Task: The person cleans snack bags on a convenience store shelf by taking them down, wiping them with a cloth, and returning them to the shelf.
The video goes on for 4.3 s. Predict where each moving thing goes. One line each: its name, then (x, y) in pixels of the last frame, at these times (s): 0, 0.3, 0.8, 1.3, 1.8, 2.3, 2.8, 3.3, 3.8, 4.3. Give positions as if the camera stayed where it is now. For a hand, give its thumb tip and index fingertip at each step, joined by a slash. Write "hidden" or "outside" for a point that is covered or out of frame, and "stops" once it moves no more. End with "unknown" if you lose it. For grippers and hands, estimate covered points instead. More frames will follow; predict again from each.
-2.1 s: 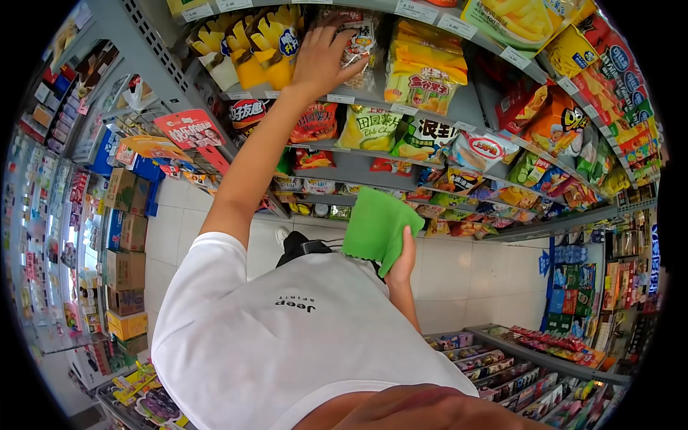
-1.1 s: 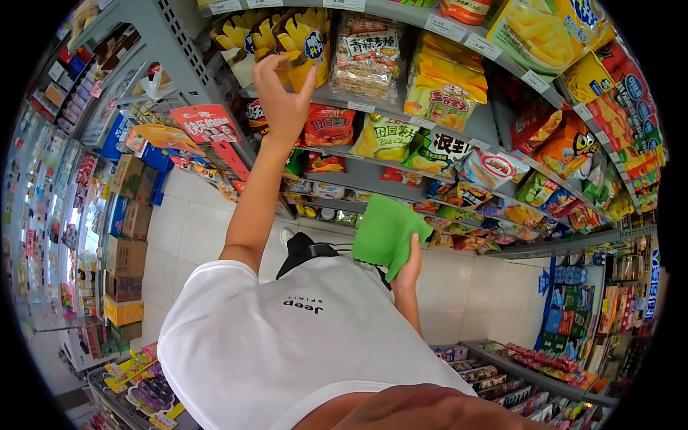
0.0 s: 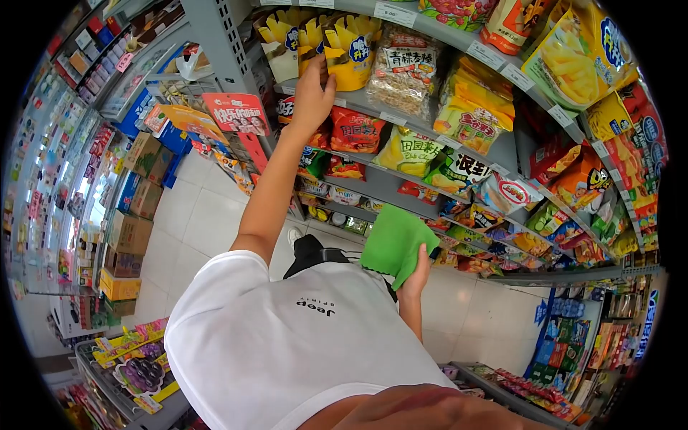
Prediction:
green cleaning cloth: (397, 243) (398, 243) (399, 243) (402, 243) (428, 256) (449, 256) (462, 249) (452, 246) (481, 244) (469, 250)
yellow multigrain roll snack bag: (474, 113) (474, 113) (474, 113) (474, 113) (476, 118) (481, 128) (422, 189) (411, 215) (433, 234) (418, 231)
left hand: (335, 75)/(327, 56) (326, 73)/(319, 55) (326, 75)/(314, 54) (419, 103)/(419, 88) (469, 128)/(470, 81) (469, 134)/(470, 98) (397, 172)/(426, 179) (410, 201)/(413, 171) (428, 243)/(419, 173) (390, 191)/(415, 195)
right hand: (424, 245)/(410, 233) (424, 246)/(411, 234) (425, 245)/(407, 237) (427, 245)/(409, 236) (453, 266)/(442, 253) (474, 268)/(465, 254) (485, 267)/(480, 249) (450, 284)/(447, 239) (469, 267)/(462, 240) (463, 268)/(455, 243)

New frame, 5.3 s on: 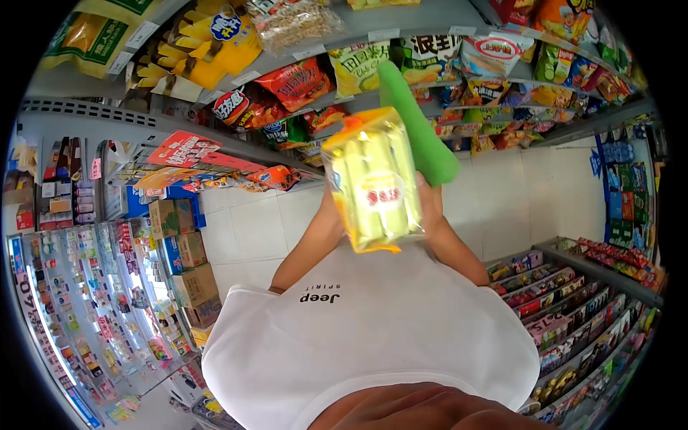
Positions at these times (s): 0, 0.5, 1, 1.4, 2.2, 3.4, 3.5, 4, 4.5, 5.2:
green cleaning cloth: (417, 124) (431, 142) (397, 145) (449, 130) (403, 125) (394, 168) (388, 174) (396, 141) (443, 140) (408, 159)
yellow multigrain roll snack bag: (373, 181) (379, 150) (370, 163) (379, 134) (364, 156) (372, 139) (370, 133) (369, 162) (383, 160) (367, 149)
left hand: (343, 150)/(370, 141) (351, 136)/(381, 126) (352, 140)/(352, 127) (311, 149)/(323, 120) (323, 144)/(368, 127) (359, 141)/(361, 126) (360, 142)/(359, 127) (359, 151)/(350, 126) (340, 139)/(365, 125) (352, 145)/(358, 129)
right hand: (408, 175)/(389, 157) (424, 195)/(415, 162) (420, 188)/(407, 139) (460, 154)/(435, 128) (404, 170)/(393, 123) (412, 214)/(396, 168) (402, 213)/(383, 176) (408, 187)/(392, 144) (464, 169)/(437, 140) (403, 203)/(396, 154)

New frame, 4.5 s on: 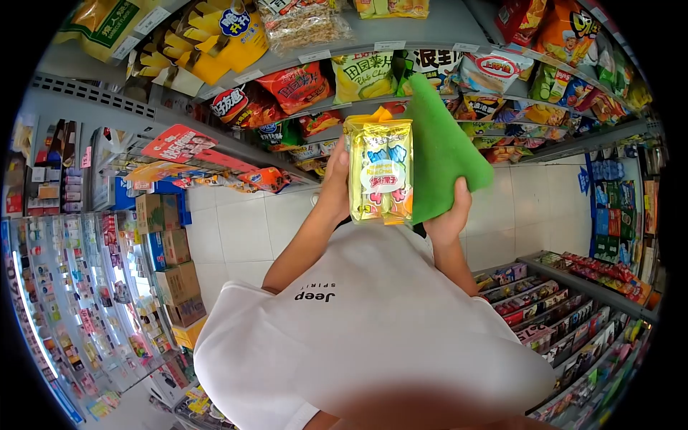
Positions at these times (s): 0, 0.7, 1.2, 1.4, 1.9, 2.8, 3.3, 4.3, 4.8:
green cleaning cloth: (441, 153) (408, 169) (382, 174) (373, 181) (415, 149) (433, 164) (397, 159) (385, 180) (386, 205)
yellow multigrain roll snack bag: (381, 169) (365, 157) (350, 182) (354, 179) (363, 172) (378, 178) (347, 159) (343, 118) (365, 116)
left hand: (340, 146)/(363, 133) (351, 152)/(356, 136) (331, 165)/(358, 154) (338, 184)/(352, 156) (328, 175)/(348, 157) (352, 160)/(358, 145) (336, 158)/(362, 151) (347, 133)/(381, 116) (316, 132)/(346, 106)
right hand: (459, 182)/(435, 153) (400, 212)/(397, 164) (379, 216)/(367, 181) (380, 224)/(360, 190) (417, 172)/(410, 148) (447, 182)/(425, 163) (399, 198)/(392, 166) (371, 219)/(373, 189) (369, 207)/(371, 184)

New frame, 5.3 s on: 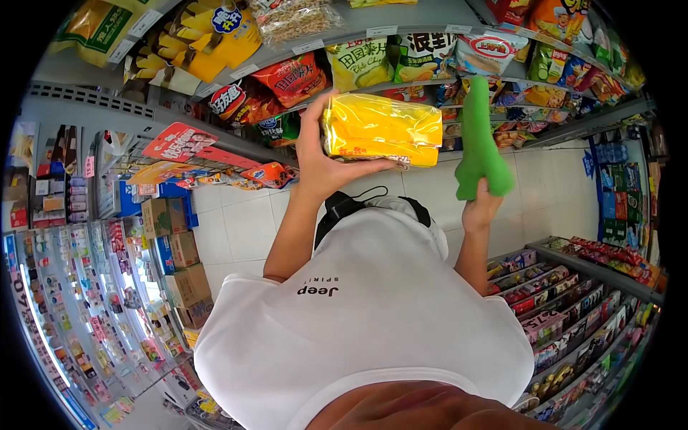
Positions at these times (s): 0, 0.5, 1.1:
green cleaning cloth: (480, 145) (418, 129) (428, 170)
yellow multigrain roll snack bag: (382, 130) (376, 137) (382, 0)
left hand: (390, 163)/(335, 93) (393, 157)/(366, 111) (392, 11)/outside
right hand: (481, 171)/(481, 134) (408, 182)/(402, 137) (440, 187)/(437, 182)

